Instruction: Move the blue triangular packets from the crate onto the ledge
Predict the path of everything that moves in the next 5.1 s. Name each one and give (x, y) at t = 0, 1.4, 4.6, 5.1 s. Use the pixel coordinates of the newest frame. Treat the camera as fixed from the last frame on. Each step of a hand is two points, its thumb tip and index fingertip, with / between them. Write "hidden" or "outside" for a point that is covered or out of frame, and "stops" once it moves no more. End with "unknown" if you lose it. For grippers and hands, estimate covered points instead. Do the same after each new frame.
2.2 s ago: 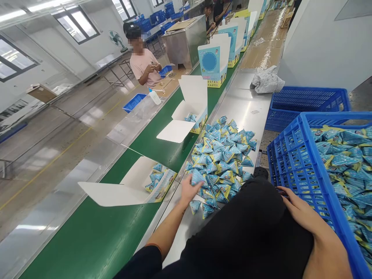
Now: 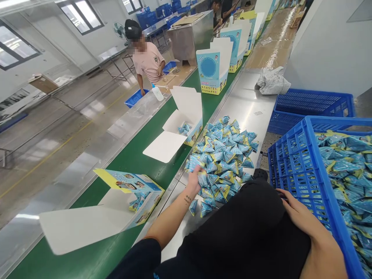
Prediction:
handful of blue triangular packets: (198, 169) (185, 195) hidden outside
left hand: (199, 164)/(201, 173) (187, 200)/(185, 194) unknown
right hand: (277, 194)/(271, 190) (276, 197)/(274, 191) (246, 254)/(252, 245) (272, 257)/(269, 251)

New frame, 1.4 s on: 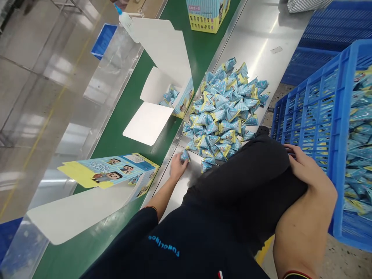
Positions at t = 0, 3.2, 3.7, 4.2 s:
handful of blue triangular packets: (185, 157) hidden (253, 250) (251, 233)
right hand: (281, 153)/(280, 147) (240, 196)/(246, 189) (264, 198)/(260, 194) (208, 228)/(205, 213)

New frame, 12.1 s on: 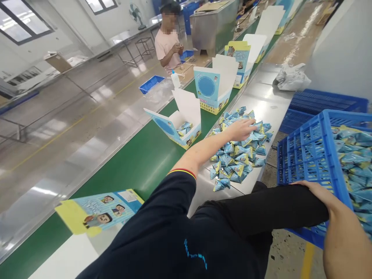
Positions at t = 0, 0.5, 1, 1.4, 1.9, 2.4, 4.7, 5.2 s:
handful of blue triangular packets: hidden hidden hidden (225, 176) (220, 175) (215, 175) (227, 173) (212, 156)
left hand: (246, 132)/(251, 130) (241, 141)/(244, 140) (238, 181)/(240, 171) (229, 187)/(231, 178) (221, 186)/(221, 176) (217, 185)/(217, 173) (233, 173)/(225, 169) (222, 161)/(216, 159)
right hand: (296, 183)/(290, 186) (292, 177)/(291, 187) (295, 179)/(290, 181) (290, 174)/(287, 175) (288, 174)/(286, 175) (285, 172)/(284, 170) (311, 191)/(301, 197) (309, 192)/(301, 197)

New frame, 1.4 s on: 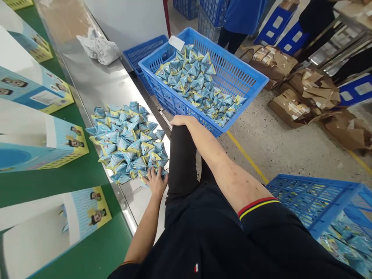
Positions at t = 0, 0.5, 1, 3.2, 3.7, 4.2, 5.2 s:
handful of blue triangular packets: (155, 174) (151, 178) (148, 183) (135, 186) (103, 196) (89, 195) (55, 195)
left hand: (165, 174)/(160, 167) (161, 181)/(154, 176) (159, 185)/(149, 179) (136, 181)/(130, 184) (115, 188)/(111, 191) (105, 183)/(100, 187) (71, 184)/(54, 186)
right hand: (172, 125)/(174, 126) (172, 126)/(173, 127) (168, 128)/(169, 126) (185, 123)/(188, 131) (182, 128)/(185, 133) (181, 127)/(187, 131) (180, 127)/(184, 131)

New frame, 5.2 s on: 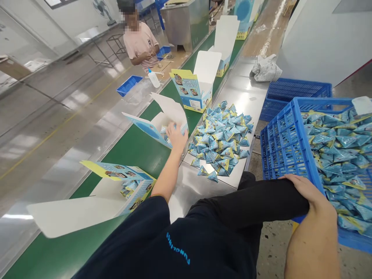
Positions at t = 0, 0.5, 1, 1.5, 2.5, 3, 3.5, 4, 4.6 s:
pair of blue triangular packets: hidden (199, 164) (198, 167) (193, 156) (201, 154) (199, 153) (197, 149) (205, 156) (199, 121)
left hand: (186, 131)/(182, 124) (205, 172)/(200, 163) (203, 175)/(199, 168) (195, 162)/(190, 155) (204, 161)/(199, 153) (203, 160)/(198, 152) (205, 160)/(200, 153) (206, 161)/(202, 153) (205, 128)/(199, 121)
right hand: (284, 174)/(285, 181) (285, 174)/(279, 179) stops

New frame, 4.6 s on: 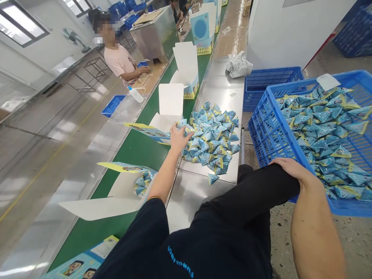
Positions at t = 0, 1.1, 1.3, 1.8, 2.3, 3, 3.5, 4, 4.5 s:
pair of blue triangular packets: hidden (187, 157) (186, 158) (187, 157) (188, 170) (184, 165) (187, 167) (185, 162) (196, 169)
left hand: (192, 133)/(185, 127) (188, 164)/(186, 156) (186, 166)/(183, 159) (190, 164)/(188, 157) (196, 178)/(189, 166) (191, 170)/(185, 162) (191, 169)/(186, 162) (193, 167)/(188, 159) (198, 169)/(193, 161)

